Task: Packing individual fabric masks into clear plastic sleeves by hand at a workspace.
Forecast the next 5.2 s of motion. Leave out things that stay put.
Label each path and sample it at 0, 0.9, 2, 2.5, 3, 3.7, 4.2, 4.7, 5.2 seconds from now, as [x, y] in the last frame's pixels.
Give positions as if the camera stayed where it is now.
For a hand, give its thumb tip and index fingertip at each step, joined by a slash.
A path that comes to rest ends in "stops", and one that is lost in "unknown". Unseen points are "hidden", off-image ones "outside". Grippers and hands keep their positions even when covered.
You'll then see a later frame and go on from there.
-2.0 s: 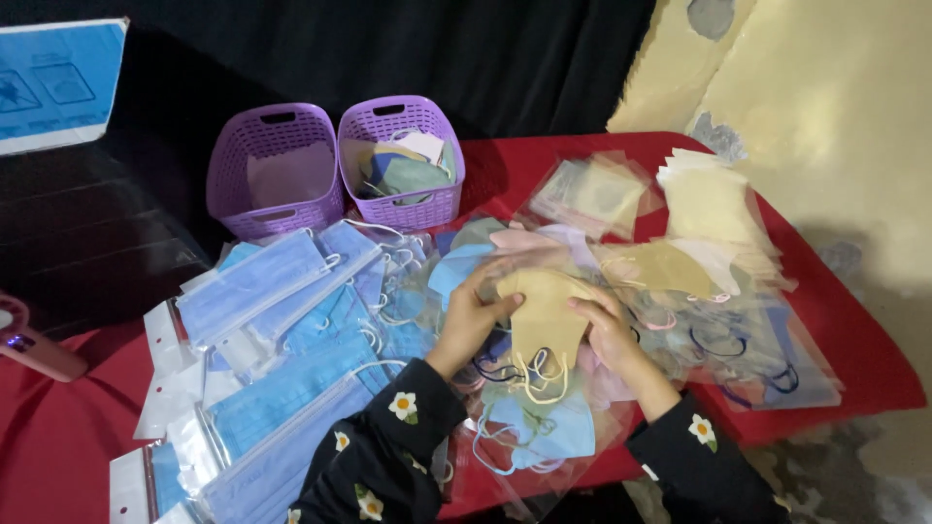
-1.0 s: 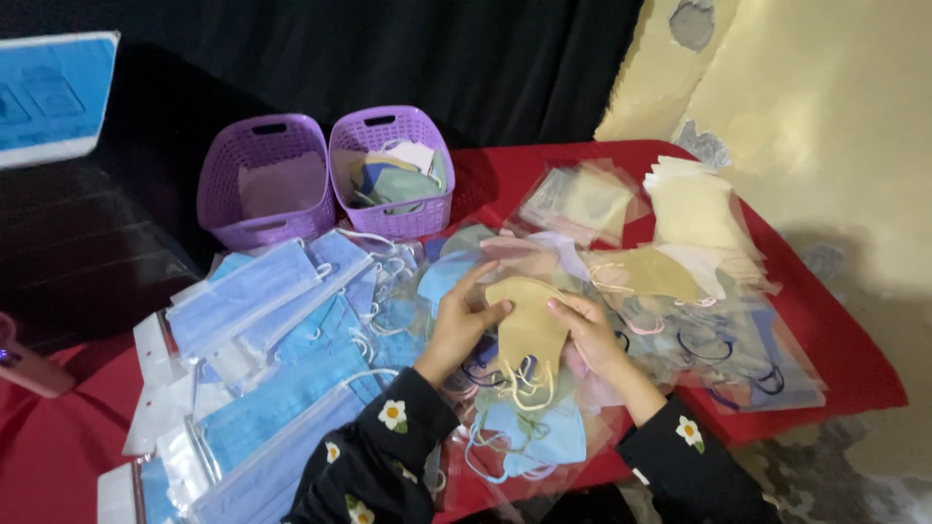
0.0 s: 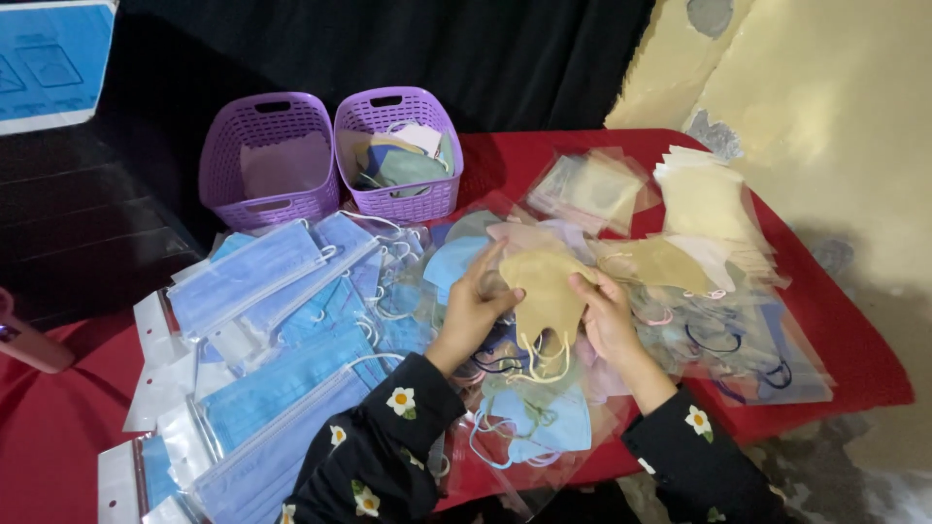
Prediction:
tan fabric mask: [546, 288] [487, 256] [497, 247] [500, 250] [488, 241] [491, 274] stops
clear plastic sleeve: [532, 255] [485, 246] [496, 238] [503, 237] [488, 236] [490, 269] stops
sage green fabric mask: [408, 170] [408, 170] [408, 170] [408, 170] [408, 170] [408, 170] [408, 170] [447, 178] [491, 186]
navy blue fabric mask: [380, 156] [380, 156] [380, 156] [380, 156] [380, 156] [380, 156] [380, 156] [404, 170] [433, 187]
left hand: [518, 295]/[502, 243] [487, 260]/[454, 208] [533, 289]/[518, 266] [517, 261]/[505, 270] [498, 258]/[502, 276] [437, 156]/[421, 152] [401, 174]/[385, 177] [380, 147]/[386, 138] [491, 183]/[506, 157]
right hand: [569, 275]/[566, 269] [522, 249]/[524, 237] [525, 249]/[529, 258] [522, 237]/[523, 256] [593, 226]/[578, 225] [480, 307]/[480, 273] [475, 307]/[478, 271] [483, 308]/[479, 273] [563, 227]/[539, 220]

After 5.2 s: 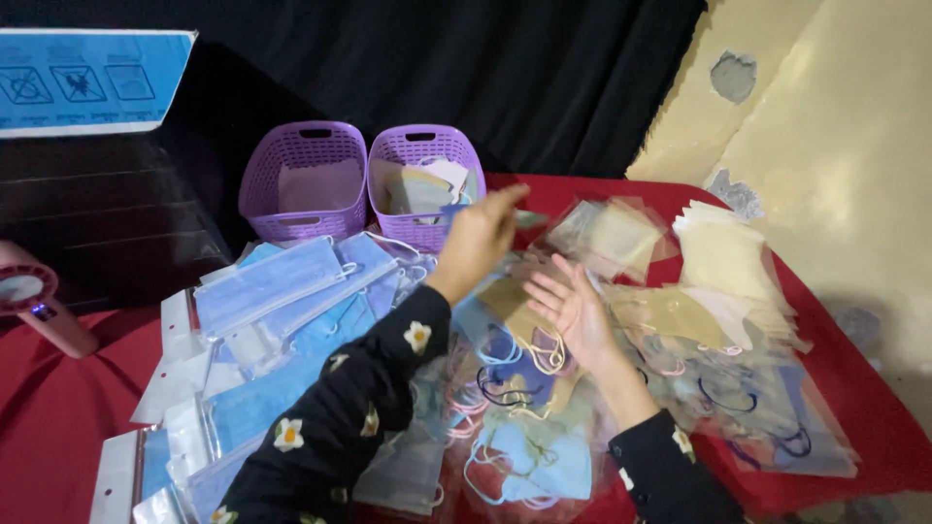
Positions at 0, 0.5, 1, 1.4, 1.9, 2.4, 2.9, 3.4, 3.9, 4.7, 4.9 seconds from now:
sage green fabric mask: [513, 218] [501, 131] [499, 153] [498, 170] [544, 289] [541, 335] [545, 331] [520, 334] [520, 334] [533, 332] [531, 323]
clear plastic sleeve: hidden hidden hidden hidden hidden [612, 239] [612, 220] [489, 285] [496, 282] [486, 292] [489, 290]
navy blue fabric mask: [457, 214] [485, 134] [430, 173] [394, 199] stops
left hand: [513, 215]/[530, 192] [481, 82]/[474, 68] [436, 190]/[432, 186] [495, 210]/[501, 198] [525, 306]/[485, 248] [516, 327]/[518, 307] [511, 317]/[509, 306] [468, 275]/[447, 245] [486, 284]/[469, 255] [459, 272]/[442, 253] [462, 273]/[447, 257]
right hand: [580, 265]/[557, 257] [564, 265]/[534, 255] [567, 264]/[530, 258] [585, 262]/[540, 259] [575, 243]/[566, 223] [588, 266]/[604, 258] [591, 256]/[606, 237] [502, 306]/[487, 283] [512, 290]/[511, 251] [540, 325]/[546, 302] [538, 313]/[544, 298]

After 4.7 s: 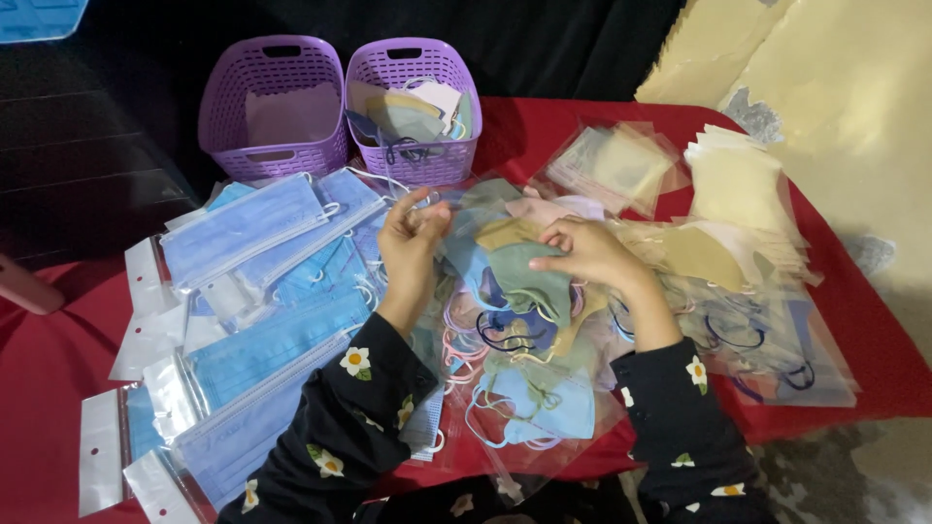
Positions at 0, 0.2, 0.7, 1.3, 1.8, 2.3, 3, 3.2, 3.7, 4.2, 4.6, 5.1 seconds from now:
sage green fabric mask: [529, 275] [527, 266] [506, 241] [486, 226] [486, 227] [480, 223] [485, 211] [488, 208] [495, 202] [496, 197] [493, 202] [463, 211]
clear plastic sleeve: [478, 233] [480, 230] [491, 228] [477, 205] [480, 205] [480, 206] [487, 198] [490, 196] [496, 189] [498, 185] [496, 192] [463, 207]
left hand: [447, 212]/[427, 190] [450, 213]/[434, 196] [461, 214]/[446, 202] [454, 215]/[428, 184] [464, 219]/[436, 173] [464, 218]/[434, 169] [488, 229]/[471, 198] [496, 235]/[481, 209] [504, 246]/[494, 227] [504, 236]/[503, 235] [501, 239]/[500, 237] [449, 206]/[369, 162]
right hand: [536, 267]/[542, 243] [534, 255]/[539, 238] [516, 212]/[522, 213] [511, 216]/[509, 220] [515, 217]/[504, 231] [509, 226]/[502, 226] [520, 214]/[516, 211] [521, 214]/[514, 213] [522, 209]/[517, 227] [519, 207]/[514, 211] [520, 217]/[512, 210] [595, 187]/[588, 177]

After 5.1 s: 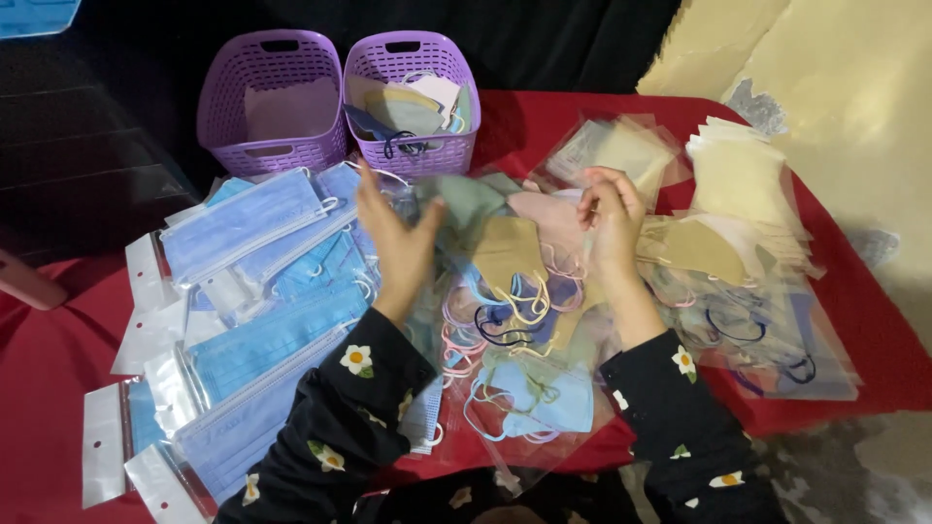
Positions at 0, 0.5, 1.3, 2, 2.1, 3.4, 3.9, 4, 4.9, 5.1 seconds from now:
navy blue fabric mask: [367, 122] [362, 124] [494, 248] [496, 247] [496, 249] [494, 248] [519, 205] [538, 201] [498, 245] [496, 248]
clear plastic sleeve: hidden [602, 165] [602, 165] [544, 123] [500, 132] [457, 217] [454, 212] [453, 209] [482, 218] [481, 218]
left hand: [445, 203]/[365, 160] [406, 133]/[379, 134] [466, 250]/[469, 242] [464, 227]/[467, 216] [476, 224]/[458, 192] [424, 195]/[420, 194] [412, 184]/[407, 184] [410, 183]/[405, 183] [451, 201]/[445, 192] [470, 219]/[454, 187]
right hand: [592, 183]/[585, 173] [578, 204]/[588, 188] [579, 202]/[587, 194] [549, 194]/[559, 168] [518, 210]/[522, 178] [507, 243]/[537, 231] [540, 194]/[548, 186] [557, 180]/[560, 176] [504, 213]/[505, 213] [500, 220]/[511, 209]

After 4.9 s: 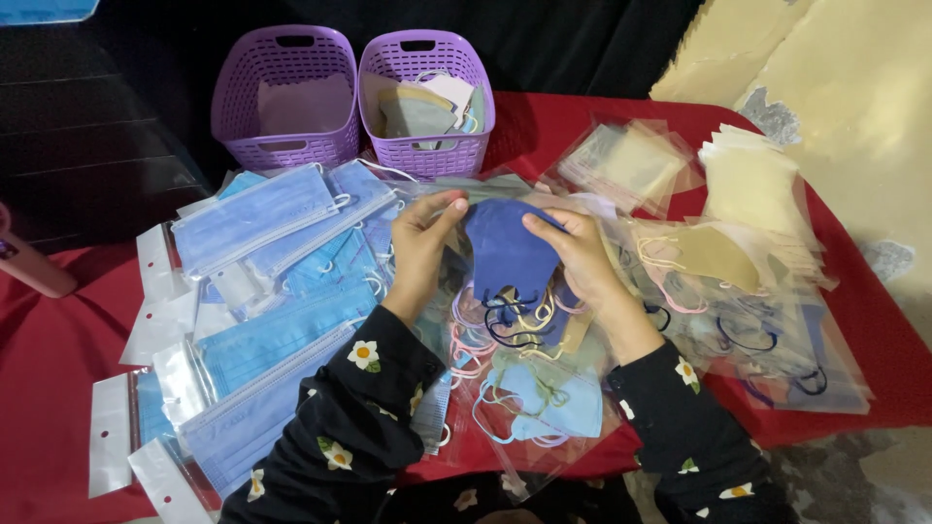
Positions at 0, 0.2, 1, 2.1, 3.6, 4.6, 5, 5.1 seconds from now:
navy blue fabric mask: [511, 246] [509, 249] [486, 214] [490, 214] [488, 204] [476, 226] [490, 225] [490, 225]
clear plastic sleeve: [495, 218] [494, 219] [483, 199] [485, 196] [491, 186] [476, 219] [488, 219] [488, 219]
left hand: [464, 200]/[458, 190] [483, 219]/[468, 186] [471, 210]/[400, 141] [465, 201]/[419, 149] [492, 239]/[480, 234] [474, 237]/[413, 157] [489, 201]/[458, 148] [496, 168]/[474, 125]
right hand: [519, 214]/[519, 214] [514, 221]/[525, 210] [511, 226]/[516, 220] [523, 217]/[520, 216] [520, 212]/[512, 209] [611, 177]/[612, 170] [582, 207]/[598, 188] [581, 208]/[599, 189]

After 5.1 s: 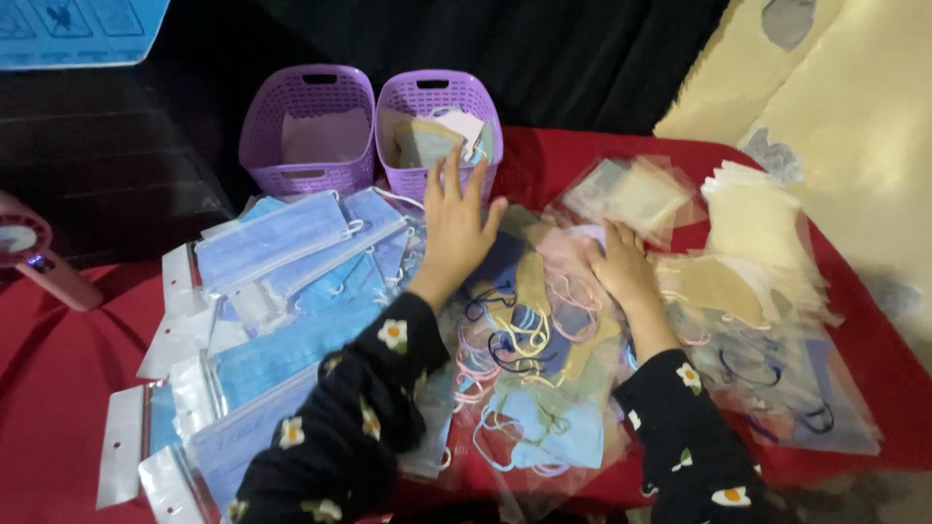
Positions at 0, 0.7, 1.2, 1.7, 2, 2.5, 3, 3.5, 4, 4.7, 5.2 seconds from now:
grey fabric mask: [431, 147] [438, 139] [438, 133] [448, 114] [524, 224] [505, 247] [505, 247] [505, 247] [505, 247] [512, 244] [567, 204]
clear plastic sleeve: hidden [620, 196] [620, 196] [621, 198] [603, 179] [503, 183] [475, 211] [482, 215] [496, 228] [488, 217] [463, 196]
left hand: [501, 200]/[481, 159] [434, 153]/[423, 156] [418, 149]/[418, 151] [435, 121]/[429, 102] [502, 231]/[497, 210] [494, 226]/[449, 190] [474, 230]/[459, 197] [476, 227]/[456, 200] [483, 234]/[469, 204] [452, 220]/[447, 204] [437, 201]/[431, 196]
right hand: [585, 239]/[603, 221] [585, 236]/[602, 224] [583, 238]/[603, 225] [601, 219]/[613, 203] [604, 216]/[613, 195] [534, 250]/[518, 232] [532, 257]/[503, 257] [528, 265]/[513, 244] [538, 249]/[532, 221] [550, 258]/[550, 249] [621, 210]/[628, 209]

